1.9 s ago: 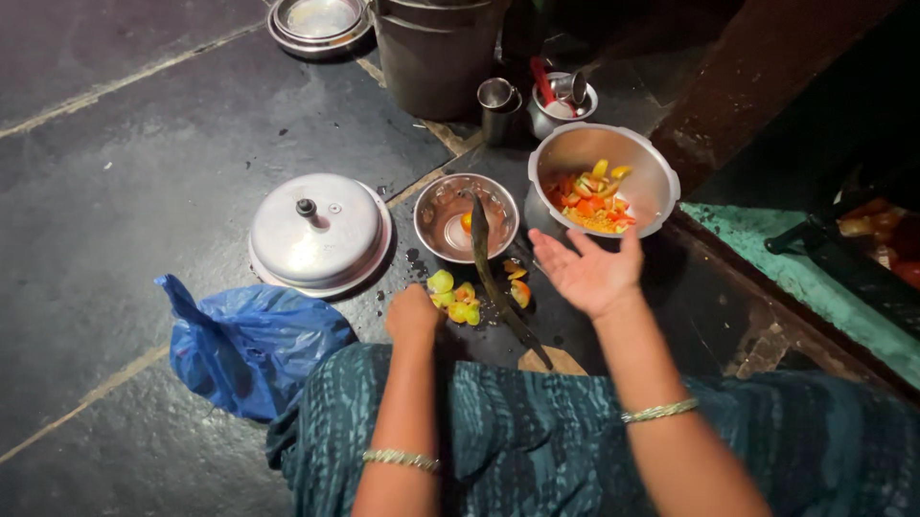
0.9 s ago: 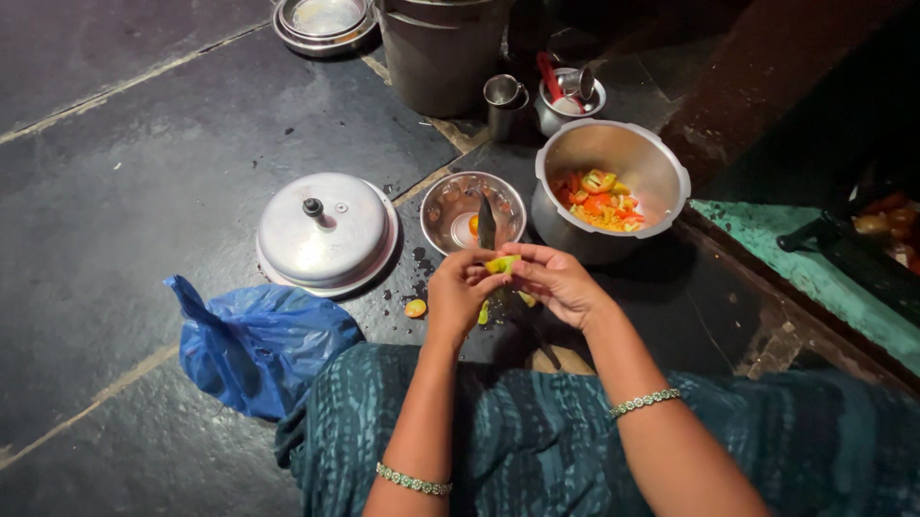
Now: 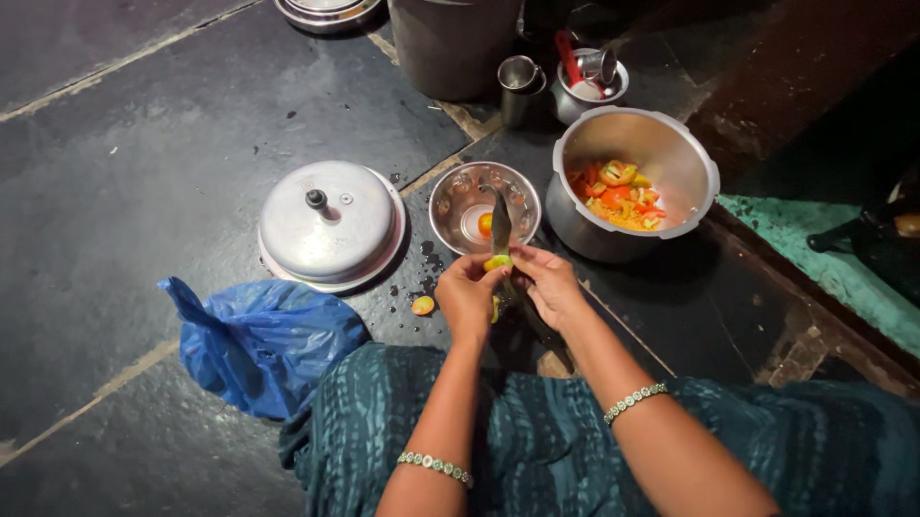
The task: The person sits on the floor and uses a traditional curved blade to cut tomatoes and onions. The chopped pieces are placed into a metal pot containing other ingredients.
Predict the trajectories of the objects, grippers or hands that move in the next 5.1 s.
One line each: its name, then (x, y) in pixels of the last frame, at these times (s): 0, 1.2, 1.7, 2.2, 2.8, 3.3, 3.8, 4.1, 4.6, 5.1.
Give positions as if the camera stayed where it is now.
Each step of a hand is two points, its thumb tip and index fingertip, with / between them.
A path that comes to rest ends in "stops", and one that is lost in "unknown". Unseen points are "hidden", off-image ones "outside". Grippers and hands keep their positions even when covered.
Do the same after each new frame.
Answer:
green tomato piece: (497, 263) (503, 261) (499, 275) (500, 290) (510, 252) (505, 244) (489, 278) (539, 253) hidden hidden
red tomato: (486, 223) (486, 223) (486, 223) (486, 223) (486, 223) (486, 223) (486, 223) (486, 223) (486, 223) (487, 172)
left hand: (501, 269)/(489, 262) (511, 266)/(492, 259) (506, 277)/(495, 282) (509, 292)/(490, 291) (512, 260)/(503, 250) (505, 251)/(495, 244) (496, 267)/(496, 277) (534, 270)/(525, 254) (413, 215)/(423, 211) (439, 228)/(437, 224)
right hand: (513, 259)/(507, 250) (521, 253)/(511, 248) (512, 268)/(505, 262) (514, 278)/(509, 274) (520, 260)/(508, 241) (519, 250)/(508, 235) (512, 269)/(505, 265) (549, 242)/(531, 250) (613, 177)/(554, 180) (463, 228)/(450, 217)

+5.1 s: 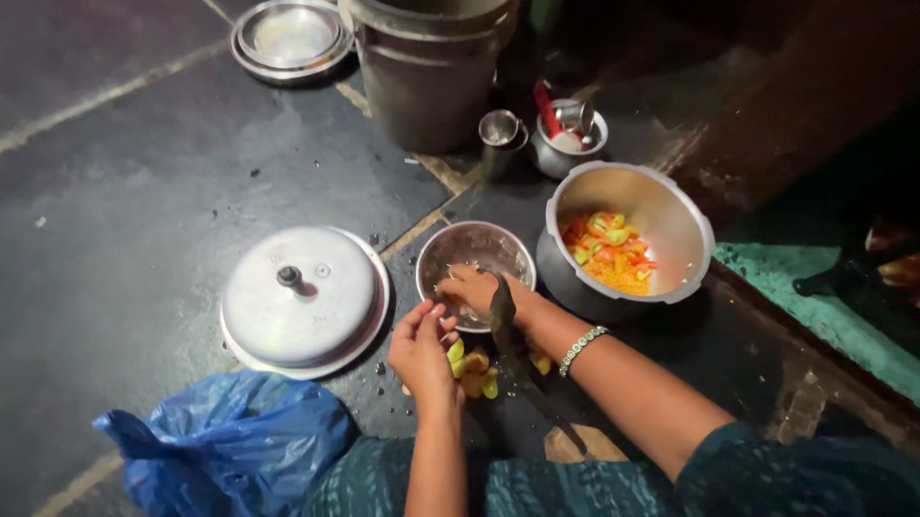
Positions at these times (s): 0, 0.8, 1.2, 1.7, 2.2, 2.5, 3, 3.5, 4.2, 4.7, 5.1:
red tomato: (485, 267) (510, 180) (489, 234) (553, 313) (550, 331) (547, 326) (542, 323) (540, 330) stops
left hand: (435, 313)/(431, 307) (422, 322)/(423, 312) (421, 325)/(421, 313) (454, 310)/(452, 302) (537, 349)/(529, 332) (537, 350)/(527, 338) (534, 345)/(522, 329) (534, 349)/(520, 336) (527, 350)/(517, 335) (529, 354)/(514, 340) (534, 354)/(519, 338)
right hand: (457, 305)/(442, 293) (525, 189)/(509, 172) (494, 254)/(489, 219) (579, 317)/(556, 293) (577, 334)/(552, 306) (566, 333)/(547, 305) (553, 323)/(545, 295) (548, 332)/(541, 307) (538, 335)/(536, 312) (538, 337)/(532, 316) (548, 338)/(542, 312)

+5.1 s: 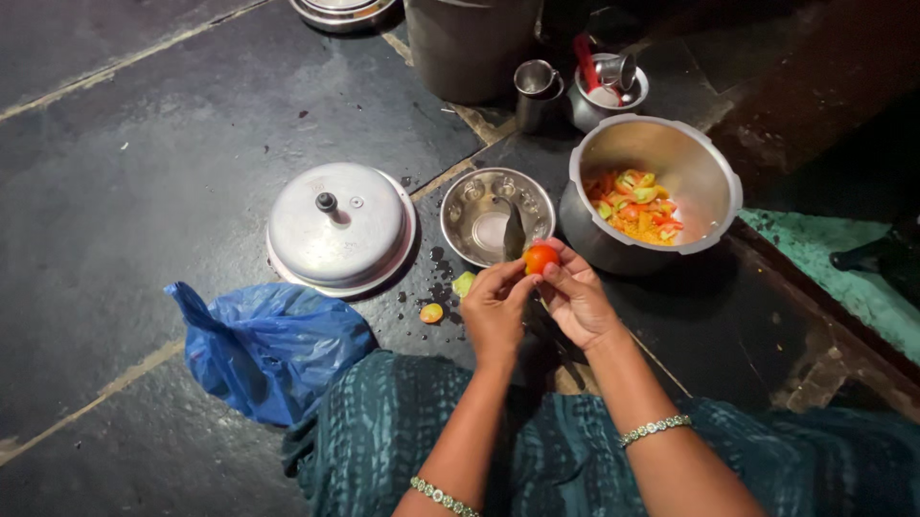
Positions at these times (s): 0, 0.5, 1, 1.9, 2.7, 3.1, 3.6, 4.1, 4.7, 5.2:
red tomato: (542, 258) (537, 257) (527, 266) (522, 279) (535, 266) (529, 256) (520, 264) (511, 288) (619, 240) (599, 255)
red tomato half: hidden hidden hidden hidden hidden hidden hidden hidden (479, 272) (467, 306)
left hand: (533, 276)/(520, 261) (526, 272)/(516, 257) (527, 279)/(514, 276) (531, 316)/(513, 277) (540, 282)/(529, 259) (533, 273)/(517, 245) (524, 282)/(508, 262) (516, 290)/(510, 293) (460, 266)/(474, 262) (470, 306)/(448, 309)
right hand: (550, 266)/(548, 244) (540, 262)/(541, 240) (539, 269)/(531, 253) (527, 272)/(526, 261) (554, 275)/(542, 246) (546, 269)/(548, 258) (541, 267)/(539, 258) (528, 278)/(525, 271) (648, 240)/(619, 234) (630, 243)/(605, 225)

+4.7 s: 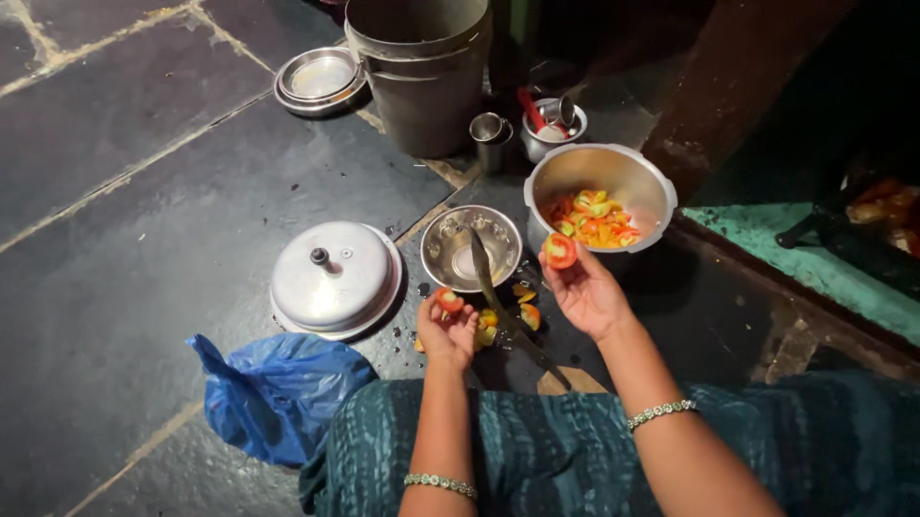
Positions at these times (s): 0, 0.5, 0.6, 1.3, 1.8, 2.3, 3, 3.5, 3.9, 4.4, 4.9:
red tomato: (559, 251) (537, 264) (532, 275) (478, 285) (476, 304) (485, 290) (477, 298) (475, 316) (484, 286) (479, 288) (503, 289)
red tomato half: (448, 300) (445, 334) (443, 334) (420, 338) stops
left hand: (432, 299)/(445, 294) (448, 334)/(430, 341) (446, 326)/(421, 341) (488, 297)/(469, 275) (478, 306)/(466, 296) (486, 304)/(469, 283) (482, 302)/(468, 292) (480, 318)/(465, 310) (479, 293)/(477, 284) (470, 289)/(469, 286) (483, 290)/(478, 287)
right hand: (582, 248)/(559, 247) (558, 250)/(538, 238) (553, 258)/(536, 249) (496, 285)/(489, 272) (489, 296)/(484, 286) (502, 283)/(492, 273) (492, 293)/(485, 281) (501, 303)/(495, 293) (492, 291)/(486, 281) (491, 284)/(485, 278) (519, 283)/(514, 287)

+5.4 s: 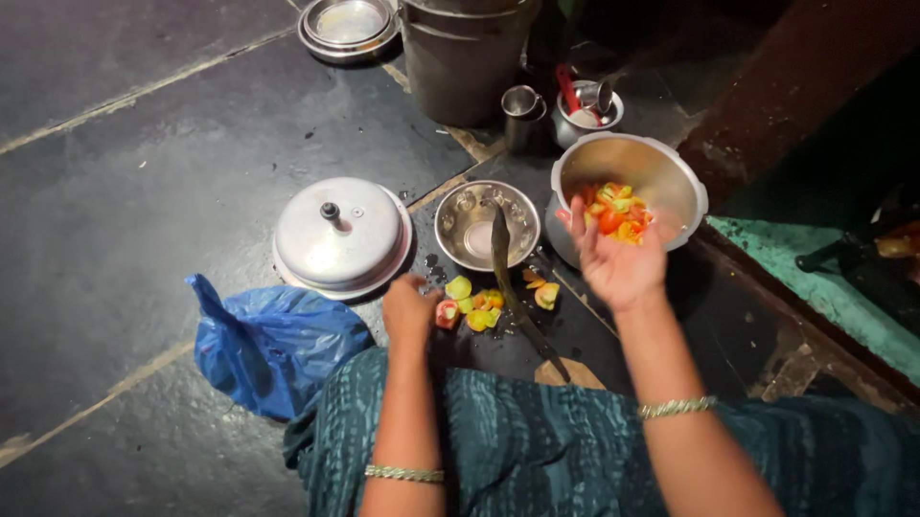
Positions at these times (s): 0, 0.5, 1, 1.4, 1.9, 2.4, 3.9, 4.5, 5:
red tomato half: (447, 312) (477, 292) (508, 272) (503, 263) (485, 294) (511, 258) (498, 273) (653, 204) hidden
left hand: (440, 292)/(421, 281) (451, 303)/(447, 301) (504, 279)/(494, 260) (505, 269)/(499, 249) (486, 292)/(475, 286) (512, 264)/(504, 249) (500, 269)/(495, 267) (610, 212)/(598, 184) (605, 239)/(584, 243)
right hand: (651, 213)/(585, 200) (571, 255)/(560, 251) (519, 282)/(510, 259) (520, 260)/(514, 251) (514, 289)/(508, 279) (523, 258)/(512, 246) (510, 275)/(506, 268) (655, 183)/(647, 181) (717, 162)/(705, 154)

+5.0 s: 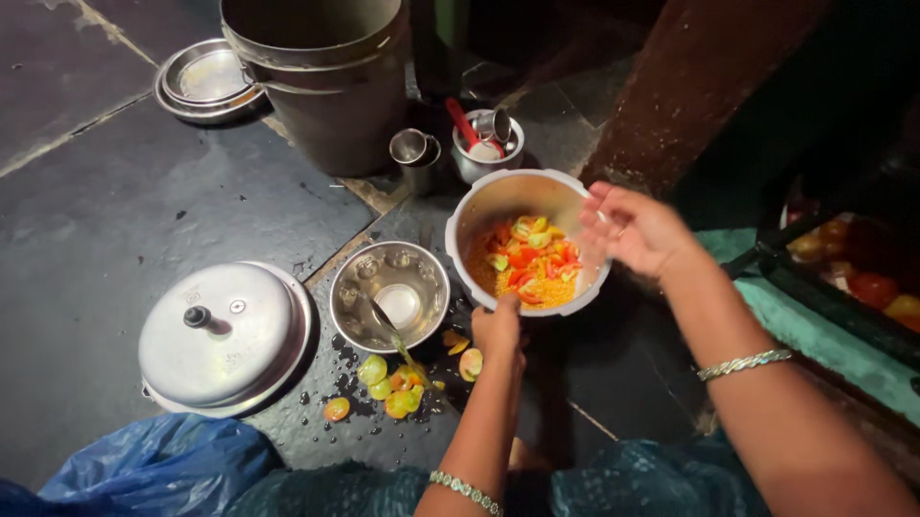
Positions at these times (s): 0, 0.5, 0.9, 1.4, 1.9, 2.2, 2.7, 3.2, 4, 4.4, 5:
metal pressure cooker pot: (528, 244) (532, 275) (631, 279) (641, 327) (725, 319) (777, 313) (780, 307) (709, 311) (530, 241) (519, 241) (519, 241)
left hand: (517, 298)/(500, 301) (492, 329)/(484, 327) (543, 343)/(524, 301) (559, 396)/(560, 366) (570, 401)/(569, 368) (564, 396)/(564, 366) (559, 394)/(561, 365) (546, 388)/(550, 359) (522, 376)/(518, 337) (613, 379)/(613, 335) (638, 374)/(639, 341)
right hand: (611, 202)/(600, 192) (598, 255)/(598, 236) (740, 239)/(717, 218) (747, 318)/(738, 258) (824, 310)/(837, 262) (879, 319)/(899, 266) (872, 311)/(901, 261) (785, 294)/(800, 256) (603, 256)/(612, 249) (816, 310)/(804, 292) (874, 321)/(894, 281)

